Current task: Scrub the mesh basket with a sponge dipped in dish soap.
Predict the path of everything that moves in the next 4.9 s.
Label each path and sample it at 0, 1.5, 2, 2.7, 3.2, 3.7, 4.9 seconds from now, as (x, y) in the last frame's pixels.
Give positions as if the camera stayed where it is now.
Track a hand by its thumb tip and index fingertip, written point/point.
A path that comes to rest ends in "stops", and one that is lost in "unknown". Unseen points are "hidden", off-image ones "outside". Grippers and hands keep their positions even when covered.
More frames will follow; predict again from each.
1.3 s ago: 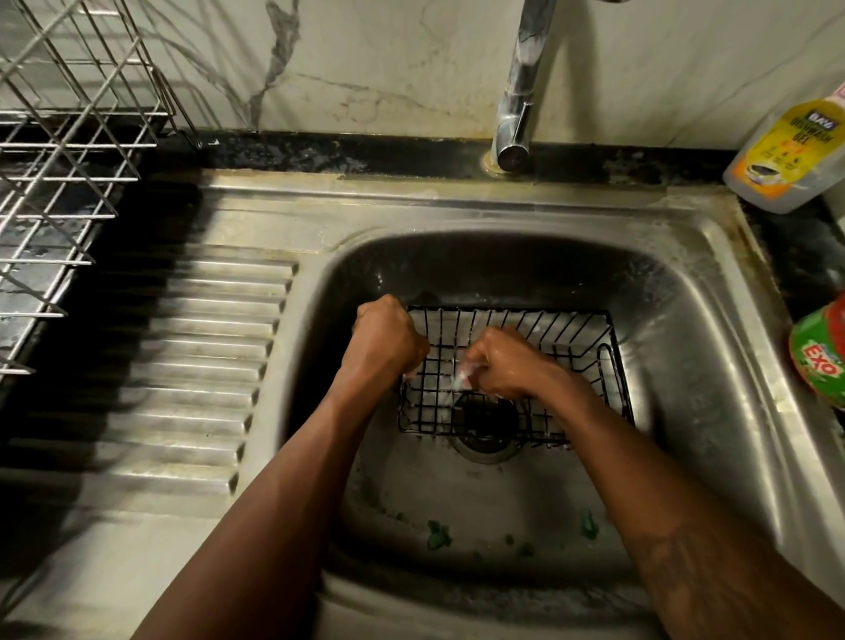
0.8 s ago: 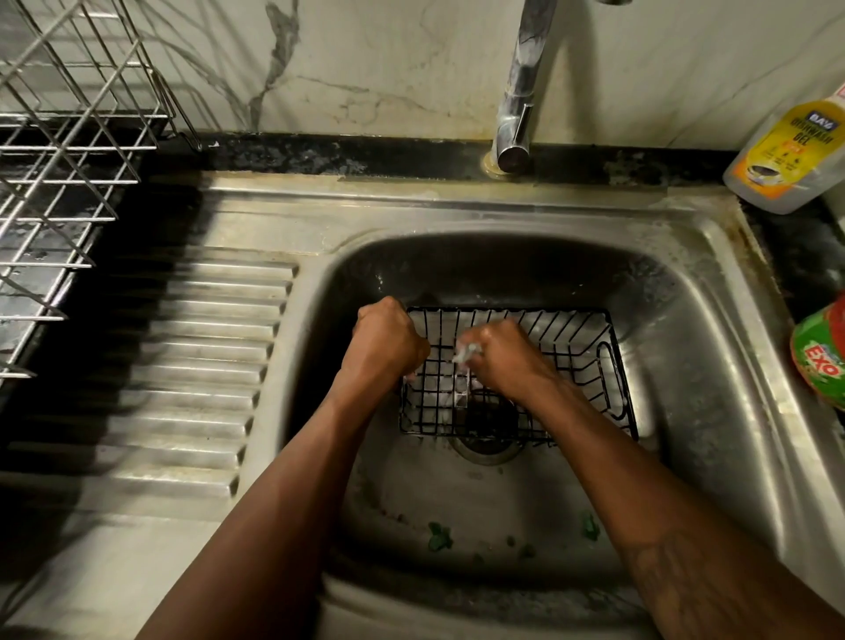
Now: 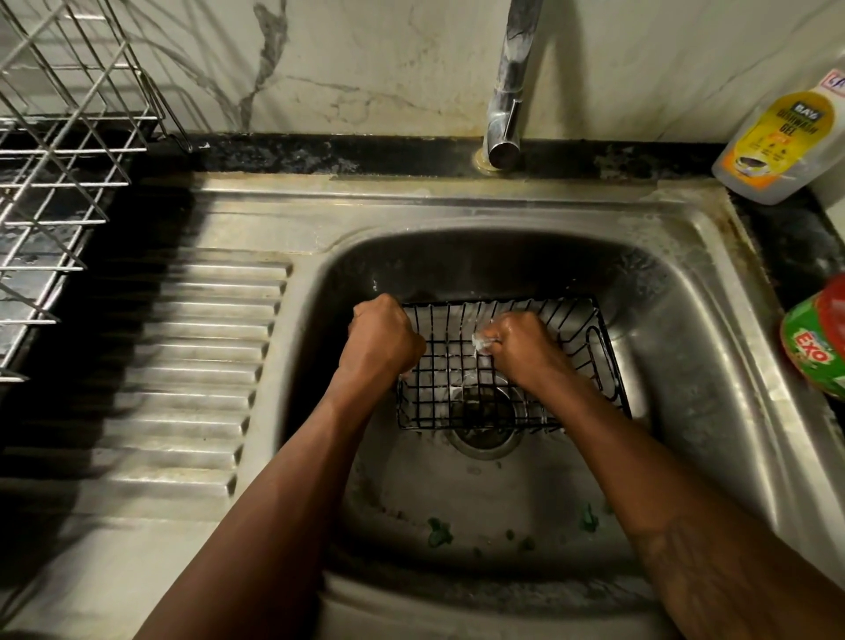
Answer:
black wire mesh basket: (504, 367) (491, 368) (491, 365) (490, 365) (489, 366) (486, 358) (507, 366)
small green soapy sponge: (482, 343) (517, 342) (519, 379) (530, 329) hidden hidden (529, 331)
left hand: (396, 345)/(399, 352) (389, 338)/(398, 337) (391, 338)/(401, 333) (390, 342)/(396, 329) (388, 337)/(394, 331) (383, 341)/(393, 338) (412, 340)/(408, 344)
right hand: (485, 346)/(478, 352) (520, 347)/(514, 339) (527, 366)/(520, 363) (548, 322)/(536, 324) (554, 326)/(542, 326) (534, 389)/(536, 367) (549, 335)/(539, 331)

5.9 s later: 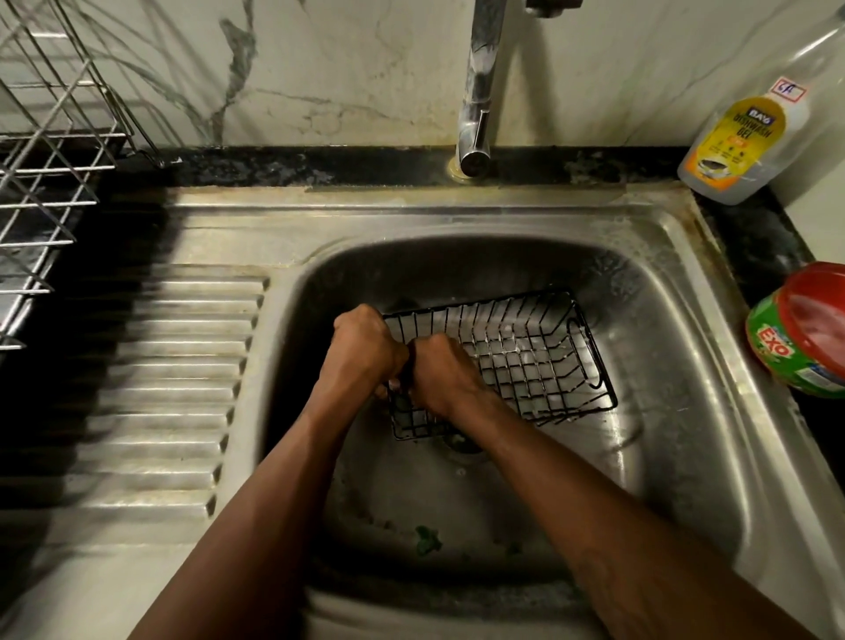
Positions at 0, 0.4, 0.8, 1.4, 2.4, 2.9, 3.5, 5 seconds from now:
black wire mesh basket: (495, 363) (485, 365) (485, 359) (483, 359) (477, 361) (487, 360) (487, 360) (503, 338)
small green soapy sponge: (462, 353) (450, 363) (438, 372) (411, 398) (483, 396) (415, 403) (439, 401) (467, 259)
left hand: (392, 354)/(384, 359) (380, 354)/(380, 360) (373, 353)/(378, 357) (372, 344)/(377, 348) (372, 348)/(372, 348) (372, 347)/(375, 351) (374, 343)/(377, 353) (414, 306)/(419, 318)
right hand: (402, 375)/(404, 381) (520, 354)/(515, 342) (445, 375)/(441, 363) (413, 403)/(405, 390) (492, 395)/(490, 391) (422, 417)/(411, 413) (442, 412)/(430, 408) (477, 268)/(477, 261)

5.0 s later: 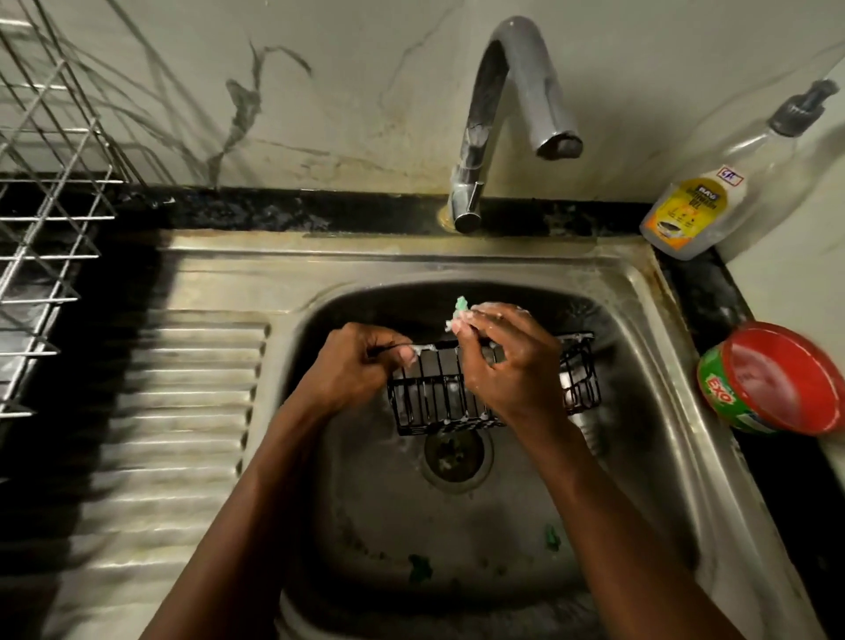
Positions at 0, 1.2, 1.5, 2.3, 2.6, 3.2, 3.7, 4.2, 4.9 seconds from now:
small green soapy sponge: (459, 310) (584, 343) (471, 340) (406, 397) (396, 361) (436, 389) (453, 395) (492, 366) (547, 384)
left hand: (409, 351)/(414, 362) (398, 344)/(405, 353) (400, 345)/(406, 355) (384, 353)/(396, 359) (381, 357)/(401, 359) (397, 353)/(398, 373) (398, 352)/(401, 372) (394, 351)/(399, 364) (395, 349)/(398, 362)
right hand: (469, 319)/(468, 312) (596, 366)/(590, 335) (477, 371)/(465, 344) (431, 403)/(408, 393) (418, 371)/(394, 366) (466, 388)/(437, 377) (479, 398)/(458, 386) (516, 365)/(498, 356) (573, 376)/(557, 362)

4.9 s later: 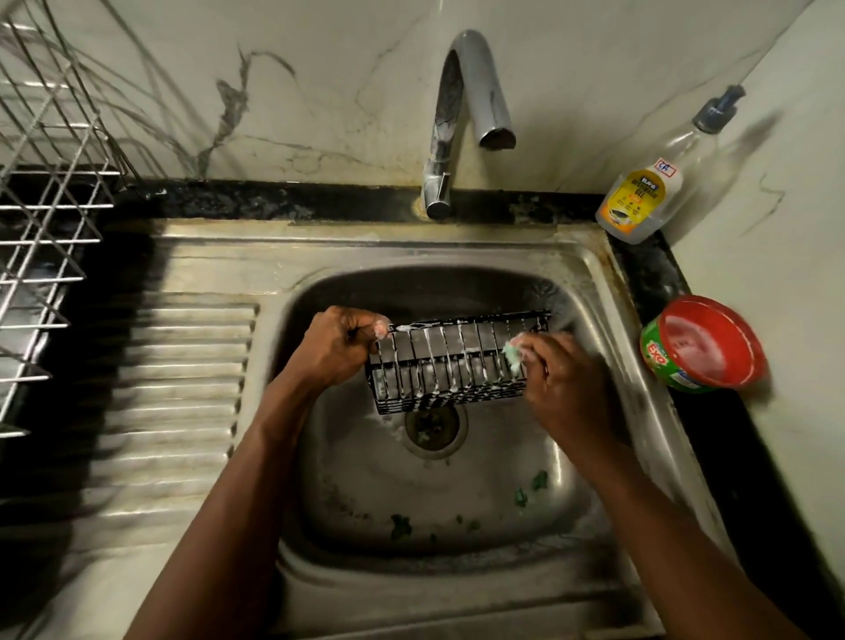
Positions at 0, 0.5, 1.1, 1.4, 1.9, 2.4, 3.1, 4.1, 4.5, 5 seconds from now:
black wire mesh basket: (458, 360) (434, 369) (495, 327) (465, 329) (436, 332) (439, 331) (433, 346) (434, 328) (434, 321) (441, 327)
small green soapy sponge: (512, 355) (517, 331) (525, 294) (466, 293) (441, 287) (402, 306) (468, 295) (488, 295) (485, 297) (495, 258)
left hand: (376, 327)/(379, 339) (510, 338)/(502, 342) (505, 278)/(488, 319) (442, 289)/(433, 321) (380, 312)/(391, 333) (375, 327)/(389, 340) (396, 307)/(392, 336) (395, 314)/(396, 326) (390, 300)/(402, 287) (385, 310)/(407, 291)
right hand: (535, 347)/(521, 335) (509, 366)/(504, 348) (551, 293)/(539, 270) (496, 291)/(473, 263) (460, 287)/(445, 287) (442, 296)/(419, 283) (501, 301)/(481, 286) (510, 301)/(497, 285) (517, 314)/(494, 286) (516, 268)/(500, 251)

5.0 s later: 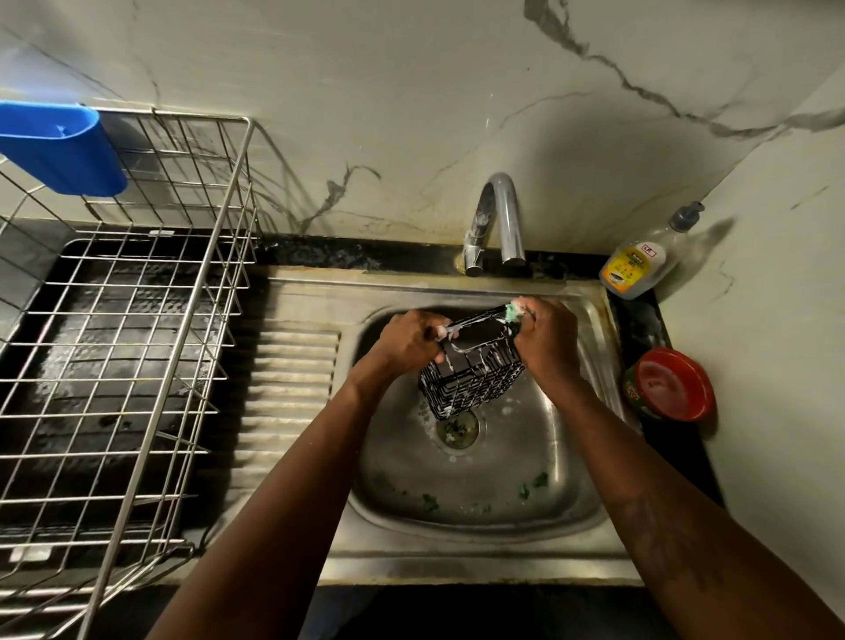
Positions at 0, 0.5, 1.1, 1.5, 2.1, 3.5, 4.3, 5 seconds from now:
black wire mesh basket: (471, 360) (471, 357) (485, 365) (490, 375) stops
small green soapy sponge: (514, 313) (522, 334) (499, 340) (441, 367) (427, 370) (432, 374) (448, 393) (467, 358)
left hand: (433, 346)/(449, 332) (429, 339)/(446, 333) (420, 357)/(438, 355) (427, 370)/(436, 359) (420, 374)/(426, 377) (418, 377)/(420, 382) (413, 371)/(415, 378) (420, 368)/(420, 378)
right hand: (529, 321)/(518, 307) (531, 339)/(528, 329) (510, 324)/(507, 328) (452, 359)/(446, 362) (434, 373)/(429, 372) (450, 380)/(433, 370) (474, 404)/(447, 389) (491, 370)/(470, 358)

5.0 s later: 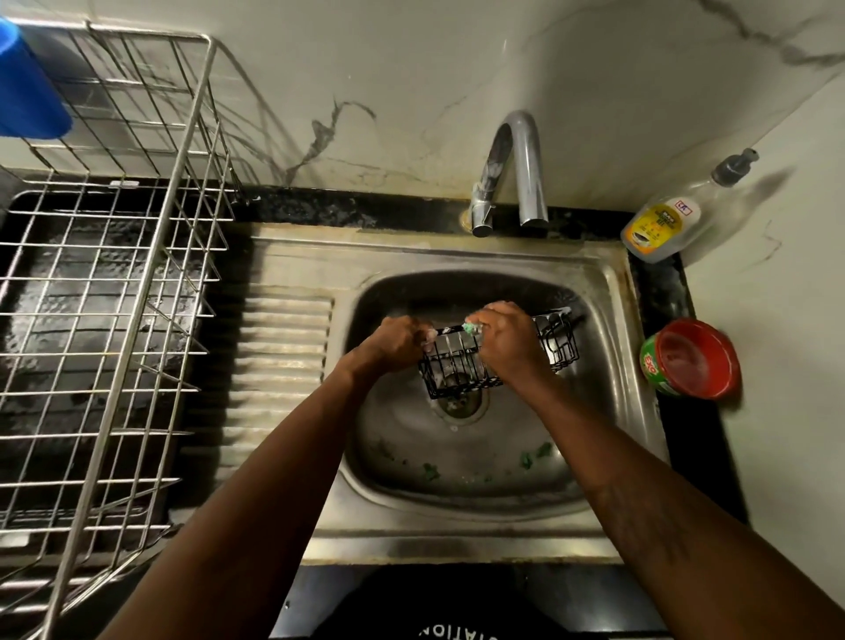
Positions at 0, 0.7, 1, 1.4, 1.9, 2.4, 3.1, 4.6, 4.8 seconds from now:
black wire mesh basket: (498, 351) (494, 351) (492, 351) (479, 350) (461, 348) (466, 347) (496, 329) (488, 325) (488, 326)
small green soapy sponge: (471, 327) (508, 353) (535, 321) (519, 338) (503, 327) (548, 336) (468, 307) (479, 324) (459, 333)
left hand: (421, 338)/(421, 348) (411, 332)/(420, 340) (419, 330)/(416, 339) (490, 329)/(504, 318) (466, 325)/(476, 324) (485, 316)/(474, 331) (458, 339)/(467, 332) (459, 294)/(450, 310) (458, 296)/(448, 310)
right hand: (498, 340)/(475, 327) (534, 363)/(511, 352) (548, 337)/(534, 319) (515, 345)/(515, 337) (515, 327)/(503, 317) (556, 341)/(547, 327) (484, 309)/(474, 291) (504, 346)/(475, 326) (490, 347)/(458, 333)

